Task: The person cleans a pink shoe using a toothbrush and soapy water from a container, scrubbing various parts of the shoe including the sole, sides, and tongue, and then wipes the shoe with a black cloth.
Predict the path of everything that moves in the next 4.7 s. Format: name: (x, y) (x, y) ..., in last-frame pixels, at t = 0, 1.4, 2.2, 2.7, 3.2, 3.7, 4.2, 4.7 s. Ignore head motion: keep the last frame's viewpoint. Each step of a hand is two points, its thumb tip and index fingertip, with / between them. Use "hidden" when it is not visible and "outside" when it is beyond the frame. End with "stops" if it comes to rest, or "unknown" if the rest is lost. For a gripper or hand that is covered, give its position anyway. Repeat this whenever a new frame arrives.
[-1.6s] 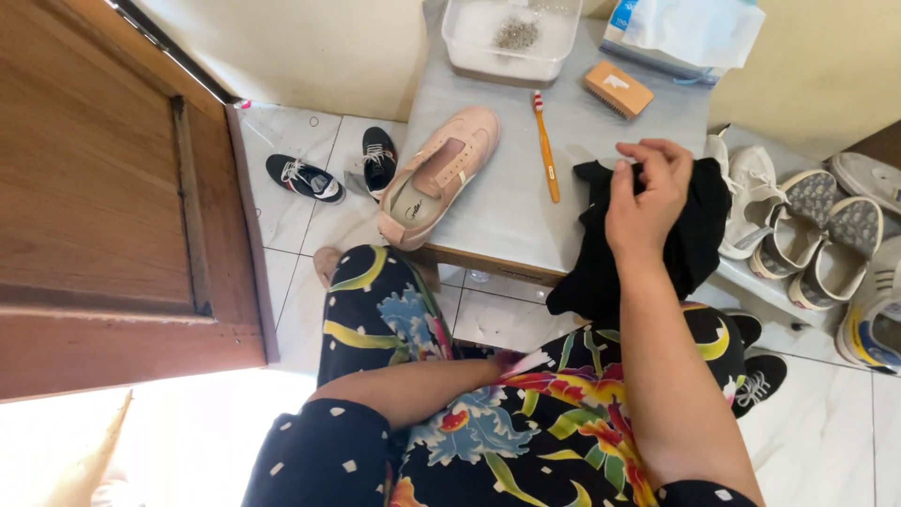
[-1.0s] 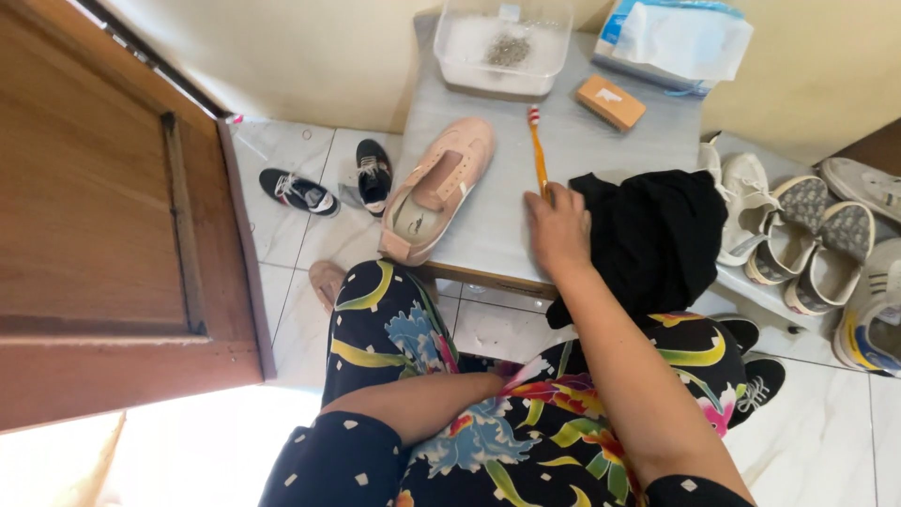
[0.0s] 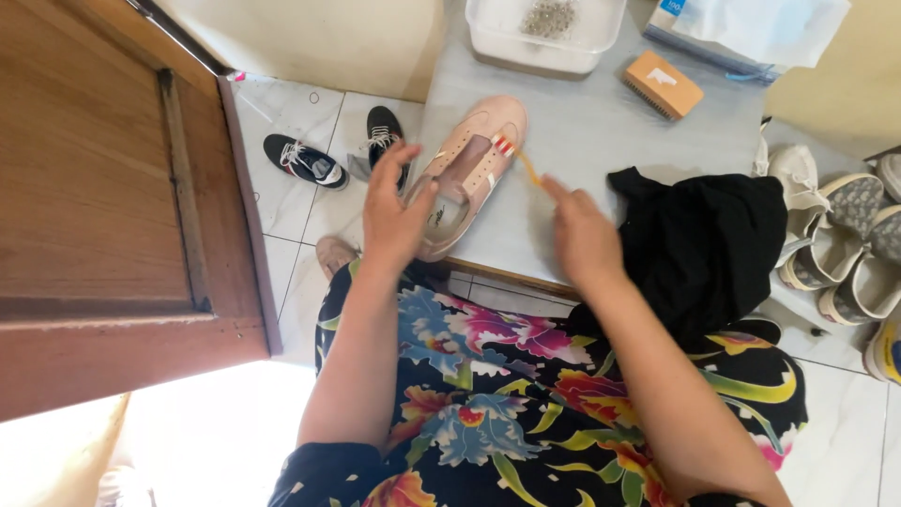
pink sneaker with white stripes: (469, 172) (490, 164) (494, 170) (493, 168) (491, 169) (486, 170) (471, 161) (481, 162)
orange toothbrush: (535, 177) (478, 226) (461, 242) (497, 227) (555, 166) (519, 193) (471, 226) (495, 216)
left hand: (435, 185)/(420, 145) (425, 179)/(413, 162) (397, 187)/(420, 189) (393, 193)/(417, 196) (391, 191)/(414, 196) (388, 196)/(410, 199) (381, 188)/(405, 185) (385, 190)/(415, 194)
right hand: (562, 215)/(545, 183) (516, 281)/(491, 237) (499, 292)/(470, 252) (521, 275)/(497, 263) (570, 220)/(559, 186) (534, 249)/(528, 249) (502, 276)/(476, 240) (519, 259)/(496, 218)

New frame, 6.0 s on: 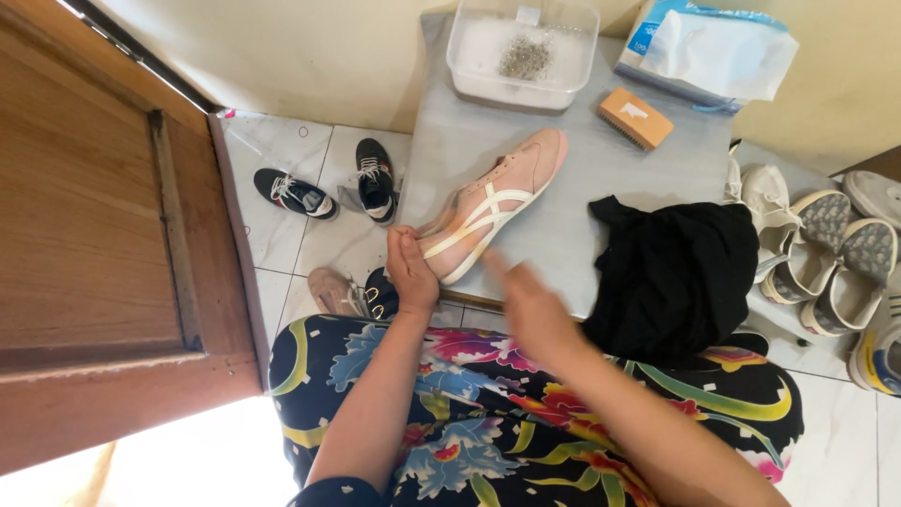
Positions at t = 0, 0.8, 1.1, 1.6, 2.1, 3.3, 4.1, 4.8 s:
pink sneaker with white stripes: (491, 204) (486, 200) (482, 199) (481, 195) (477, 189) (518, 199) (550, 223) (549, 221)
orange toothbrush: (493, 258) (511, 239) (508, 245) (485, 256) (522, 228) (607, 194) (606, 223) (609, 220)
left hand: (397, 236)/(414, 239) (391, 227)/(410, 234) (392, 225)/(412, 232) (391, 223)/(412, 231) (388, 218)/(412, 226) (515, 210)/(522, 205) (542, 218)/(545, 218) (542, 214)/(545, 215)
right hand: (514, 302)/(484, 255) (525, 294)/(515, 248) (521, 303)/(511, 257) (511, 311)/(492, 266) (535, 280)/(528, 237) (622, 213)/(606, 190) (598, 201)/(610, 223) (593, 197)/(605, 220)

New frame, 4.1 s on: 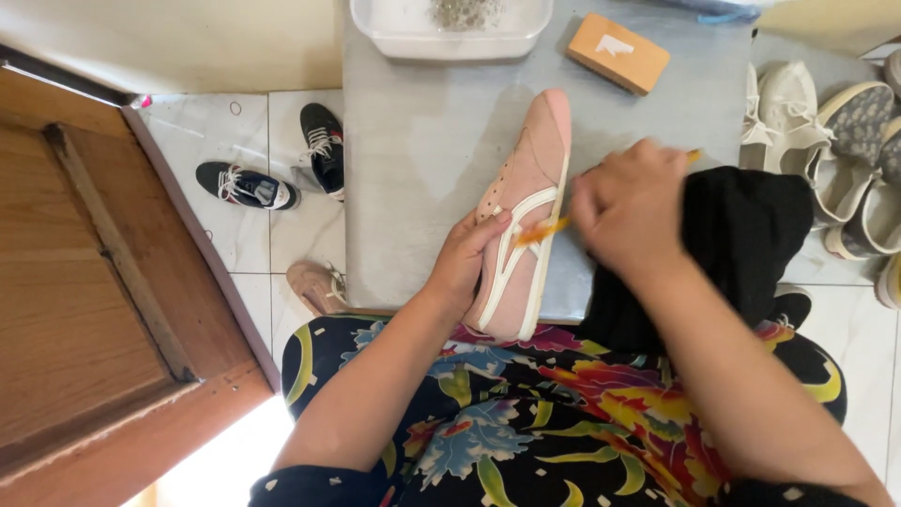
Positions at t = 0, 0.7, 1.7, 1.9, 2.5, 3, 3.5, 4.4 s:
orange toothbrush: (591, 210) (595, 203) (608, 196) (629, 186) (641, 180) (610, 202) (641, 179) (652, 177)
right hand: (578, 183)/(596, 208) (572, 178)/(590, 203) (590, 171)/(606, 195) (614, 161)/(628, 185) (630, 149)/(645, 177) (594, 172)/(608, 201) (631, 145)/(644, 177) (647, 135)/(662, 177)

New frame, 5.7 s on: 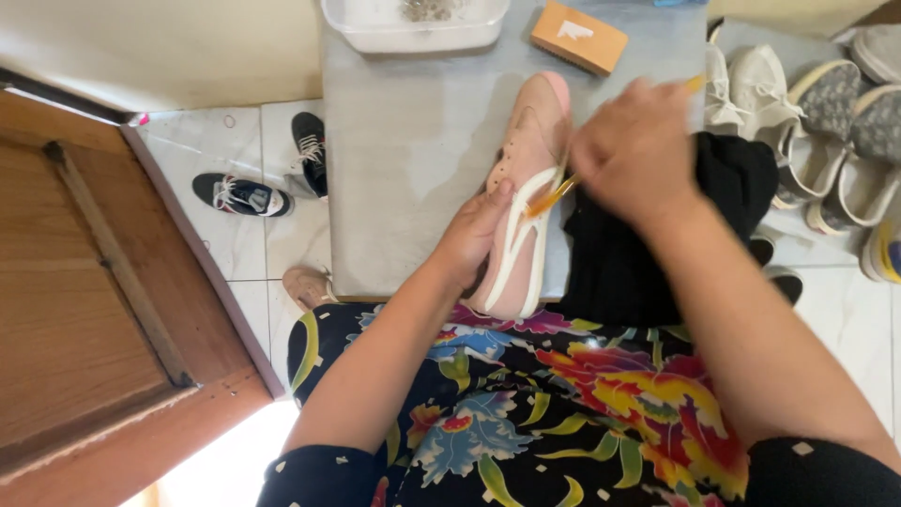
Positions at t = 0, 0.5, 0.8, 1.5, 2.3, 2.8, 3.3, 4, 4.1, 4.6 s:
orange toothbrush: (598, 162) (562, 180) (582, 158) (579, 166) (610, 153) (665, 118) (633, 146) (655, 122) (612, 157) (639, 134)
left hand: (509, 185)/(534, 195) (511, 185)/(533, 202) (502, 182)/(525, 199) (499, 167)/(512, 177) (517, 178)/(528, 179) (520, 178)/(532, 180) (519, 178)/(534, 177) (523, 180)/(537, 181) (517, 177)/(533, 175) (517, 179)/(530, 176)
right hand: (580, 126)/(600, 157) (527, 160)/(546, 178) (555, 126)/(577, 154) (544, 141)/(575, 159) (590, 126)/(616, 148) (657, 77)/(669, 111) (611, 113)/(629, 135) (642, 85)/(654, 118) (590, 129)/(606, 148) (627, 99)/(637, 121)

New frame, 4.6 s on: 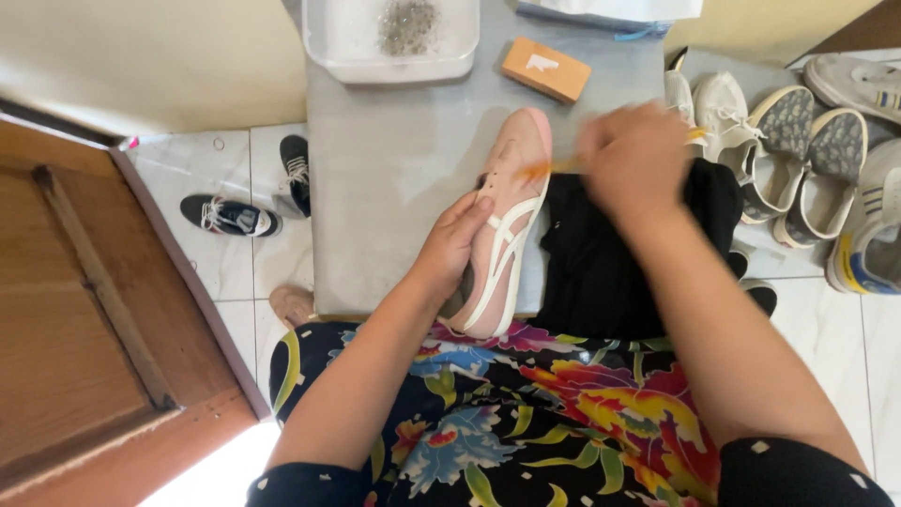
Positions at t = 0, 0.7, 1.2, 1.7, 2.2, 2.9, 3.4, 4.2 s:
pink sneaker with white stripes: (504, 224) (416, 249) (413, 249) (419, 247) (420, 247) (425, 245) (419, 247) (418, 247)
orange toothbrush: (605, 156) (548, 156) (533, 169) (490, 32) (443, 7) (500, 54) (556, 196) (542, 196)
left hand: (491, 199)/(505, 197) (442, 264)/(436, 250) (459, 248)/(439, 231) (464, 246)/(456, 239) (465, 249)/(459, 249) (472, 248)/(464, 242) (464, 237)/(458, 238) (466, 239)/(458, 259)
right hand: (593, 124)/(603, 144) (537, 137)/(560, 169) (513, 165)/(549, 174) (534, 46)/(496, 12) (465, 5)/outside (543, 77)/(500, 42) (542, 174)/(570, 195) (523, 182)/(547, 190)

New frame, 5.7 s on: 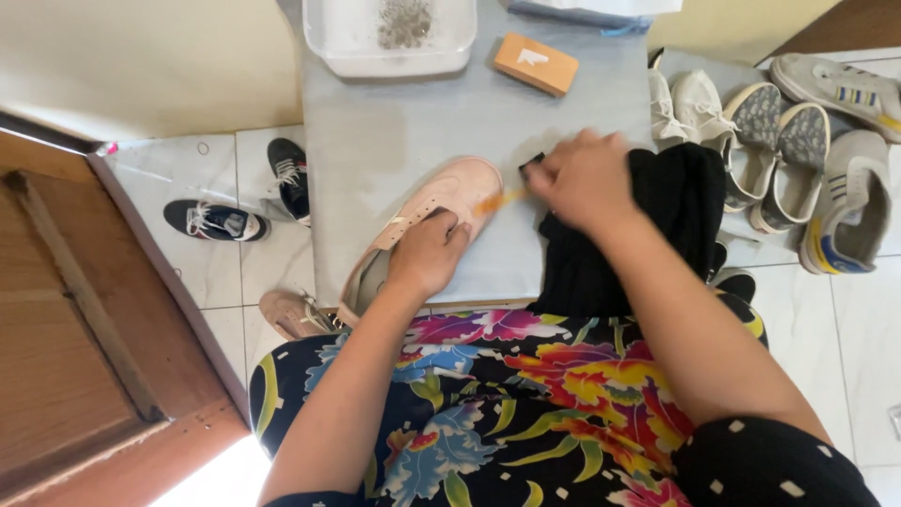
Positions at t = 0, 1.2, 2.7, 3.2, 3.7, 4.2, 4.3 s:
orange toothbrush: (546, 184) (549, 163) (514, 184) (517, 169) (515, 176) (506, 185) (531, 158)
right hand: (527, 170)/(546, 179) (533, 148)/(555, 157) (491, 173)/(520, 181) (496, 161)/(525, 169) (494, 166)/(521, 172) (480, 177)/(505, 181) (515, 144)/(540, 159)

